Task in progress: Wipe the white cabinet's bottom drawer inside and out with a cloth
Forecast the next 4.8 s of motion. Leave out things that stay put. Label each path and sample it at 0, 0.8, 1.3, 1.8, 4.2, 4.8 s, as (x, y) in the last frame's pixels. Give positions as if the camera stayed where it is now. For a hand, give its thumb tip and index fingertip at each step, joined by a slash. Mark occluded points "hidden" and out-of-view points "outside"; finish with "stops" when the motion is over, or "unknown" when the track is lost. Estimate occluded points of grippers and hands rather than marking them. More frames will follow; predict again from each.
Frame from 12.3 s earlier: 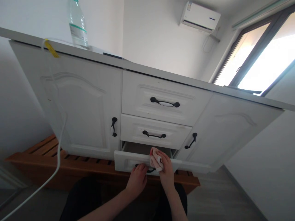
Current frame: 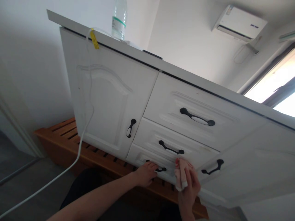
pink patterned cloth: (182, 174) (129, 152) (185, 181) hidden (167, 178) (174, 180)
left hand: (153, 183)/(156, 177) (91, 186)/(92, 173) unknown
right hand: (179, 178)/(183, 169) (129, 154)/(124, 148) (186, 182)/(182, 177) unknown

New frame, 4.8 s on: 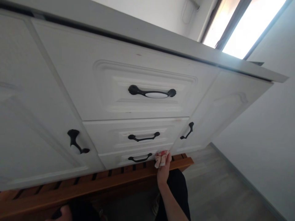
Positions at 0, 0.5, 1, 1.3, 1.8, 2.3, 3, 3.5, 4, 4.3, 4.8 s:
pink patterned cloth: (162, 158) (155, 168) (145, 181) (137, 192) (147, 202) (141, 211) (136, 203) (136, 203) (131, 213) (134, 209) (132, 214)

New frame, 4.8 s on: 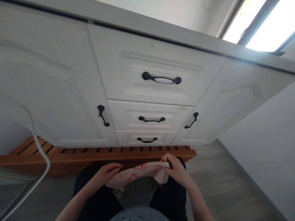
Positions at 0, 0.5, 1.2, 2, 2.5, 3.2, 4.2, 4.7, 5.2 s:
pink patterned cloth: (138, 174) (137, 173) (131, 168) (145, 167) (146, 164) (144, 165) (137, 163) (137, 167) (133, 175)
left hand: (121, 169)/(123, 169) (114, 155)/(115, 160) (112, 152)/(112, 156) (117, 172)/(120, 167) (118, 182)/(120, 175) (118, 169)/(118, 173) (137, 158)/(135, 160) (136, 162)/(137, 159) (139, 175)/(142, 168)
right hand: (164, 167)/(166, 166) (169, 173)/(164, 169) (159, 175)/(154, 166) (174, 157)/(169, 160) (168, 159)/(166, 154) (169, 163)/(166, 153) (140, 175)/(132, 159) (132, 196)/(125, 198) (145, 180)/(141, 173)

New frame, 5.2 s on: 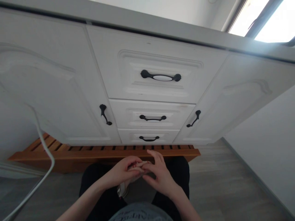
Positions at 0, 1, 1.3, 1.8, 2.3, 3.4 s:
pink patterned cloth: (135, 173) (141, 174) (138, 175) (147, 180) (145, 160) (145, 162)
left hand: (140, 173)/(143, 166) (136, 175)/(139, 172) (138, 172)/(135, 173) (138, 170)/(139, 169) (136, 154)/(138, 155) (141, 158)/(140, 158)
right hand: (146, 178)/(142, 171) (145, 164)/(146, 151) (135, 187)/(137, 160) (147, 176)/(141, 169) (160, 169)/(154, 153) (150, 168)/(154, 147)

